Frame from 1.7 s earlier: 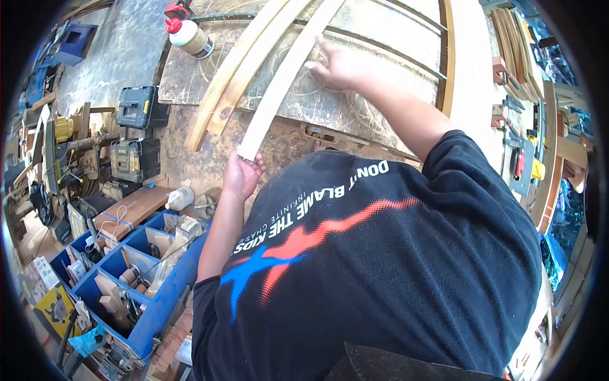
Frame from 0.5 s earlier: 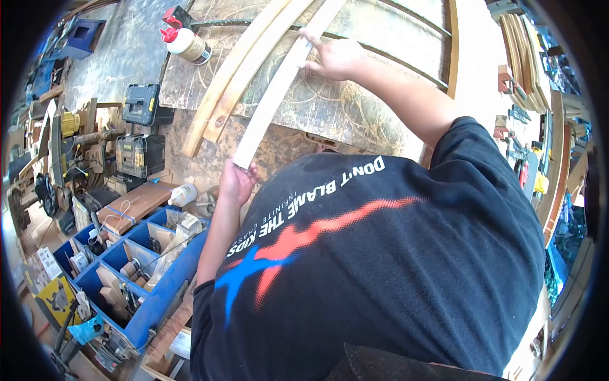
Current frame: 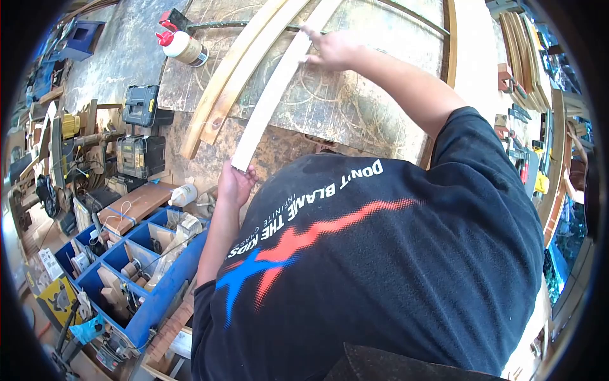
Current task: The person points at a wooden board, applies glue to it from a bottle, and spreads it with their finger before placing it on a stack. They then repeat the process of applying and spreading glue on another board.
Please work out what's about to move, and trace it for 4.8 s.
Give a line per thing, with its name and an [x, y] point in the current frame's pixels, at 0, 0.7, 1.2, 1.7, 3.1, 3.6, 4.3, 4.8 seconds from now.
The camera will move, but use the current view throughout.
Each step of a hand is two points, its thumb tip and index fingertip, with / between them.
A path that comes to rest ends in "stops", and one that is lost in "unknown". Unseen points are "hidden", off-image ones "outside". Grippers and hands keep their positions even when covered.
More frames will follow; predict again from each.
long pale wooden board: [296, 54] [299, 50] [299, 49] [297, 53] [311, 27] [302, 39] [299, 45] [298, 46]
left hand: [231, 158]/[246, 157] [232, 159]/[246, 159] [231, 159]/[246, 159] [231, 158]/[246, 158] [225, 158]/[240, 157] [211, 169]/[223, 171] [198, 182]/[213, 184] [199, 186]/[211, 188]
right hand: [300, 61]/[305, 31] [301, 87]/[294, 54] [310, 67]/[308, 35] [274, 160]/[250, 134] outside outside outside outside

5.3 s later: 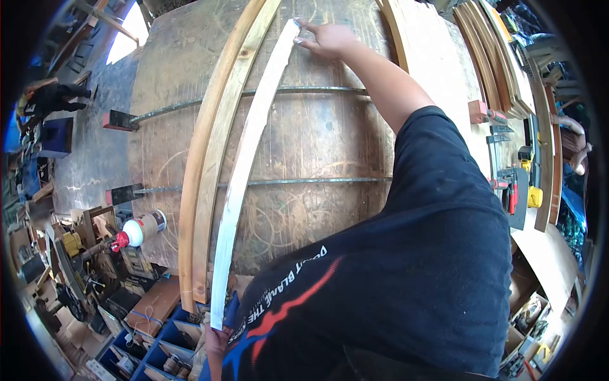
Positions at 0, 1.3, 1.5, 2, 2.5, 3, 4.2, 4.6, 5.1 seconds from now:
long pale wooden board: [245, 154] [246, 155] [246, 156] [246, 157] [244, 161] [246, 160] [245, 168] [243, 171] [242, 180]
left hand: [208, 320]/[218, 321] [206, 319]/[216, 319] [206, 320]/[216, 319] [206, 317]/[218, 318] [205, 319]/[216, 317] [208, 318]/[217, 317] [218, 323]/[228, 320] [219, 323]/[230, 321] [223, 323]/[233, 321]
right hand: [296, 40]/[301, 18] [307, 44]/[301, 24] [303, 65]/[290, 46] [302, 43]/[295, 23] [291, 87]/[276, 66] [265, 150]/[251, 120] [243, 156]/[243, 117] [239, 217]/[231, 175] [233, 230]/[230, 185]

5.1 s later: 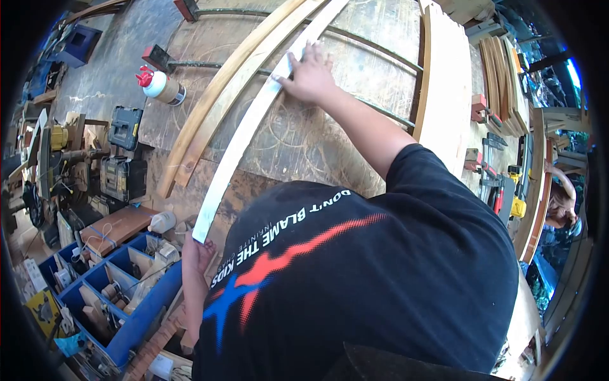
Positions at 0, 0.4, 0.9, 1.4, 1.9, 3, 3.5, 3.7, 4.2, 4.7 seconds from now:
long pale wooden board: [274, 84] [270, 88] [265, 96] [264, 99] [262, 99] [273, 81] [337, 100] [377, 108] [410, 109] [404, 121]
left hand: [191, 229]/[203, 230] [192, 229]/[203, 230] [193, 230]/[204, 232] [195, 231]/[205, 232] [195, 231]/[205, 233] [194, 213]/[207, 211] [258, 219]/[275, 205] [316, 224]/[329, 202] [383, 226]/[385, 204] [390, 229]/[389, 205]
right hand: [269, 89]/[281, 59] [258, 127]/[262, 89] [254, 126]/[260, 91] [277, 164]/[268, 131] [252, 145]/[255, 108] [310, 162]/[325, 153] [356, 267]/[380, 257] [373, 287]/[398, 278] [417, 293]/[434, 285] [417, 288]/[433, 278]

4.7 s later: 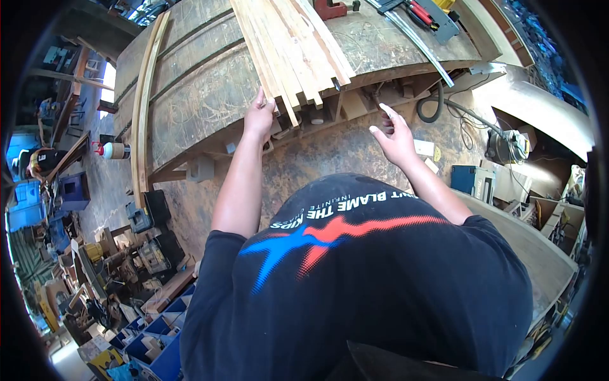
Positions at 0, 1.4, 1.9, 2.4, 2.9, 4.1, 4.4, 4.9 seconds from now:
long pale wooden board: [249, 40] [257, 21] stops
glue bottle with red cap: [115, 150] [115, 150] [115, 150] [115, 150] [115, 150] [115, 150] [114, 152] [104, 111]
left hand: [276, 101]/[263, 89] [230, 141]/[222, 134] [133, 203]/[131, 198] [113, 157]/[104, 166] [138, 167]/[125, 161] [143, 165]/[133, 154] [115, 148]/[104, 162] [84, 118]/[95, 108]
right hand: [373, 130]/[383, 105] [352, 116]/[363, 88] [182, 158]/[179, 136] [140, 162]/[141, 148] [150, 75]/[145, 63] [155, 56]/[154, 47] [143, 84]/[147, 69] [113, 108]/[123, 81]

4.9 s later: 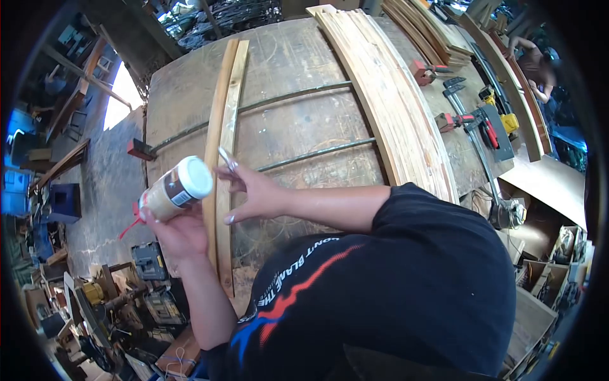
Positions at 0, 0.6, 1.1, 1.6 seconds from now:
glue bottle with red cap: [173, 190] outside outside [243, 26]
left hand: [146, 207]/[160, 187] [199, 176]/[209, 173] [178, 168]/[176, 173] [184, 167]/[178, 168]
right hand: [226, 219]/[226, 160] [235, 29]/[257, 2] [231, 5]/outside [237, 7]/outside

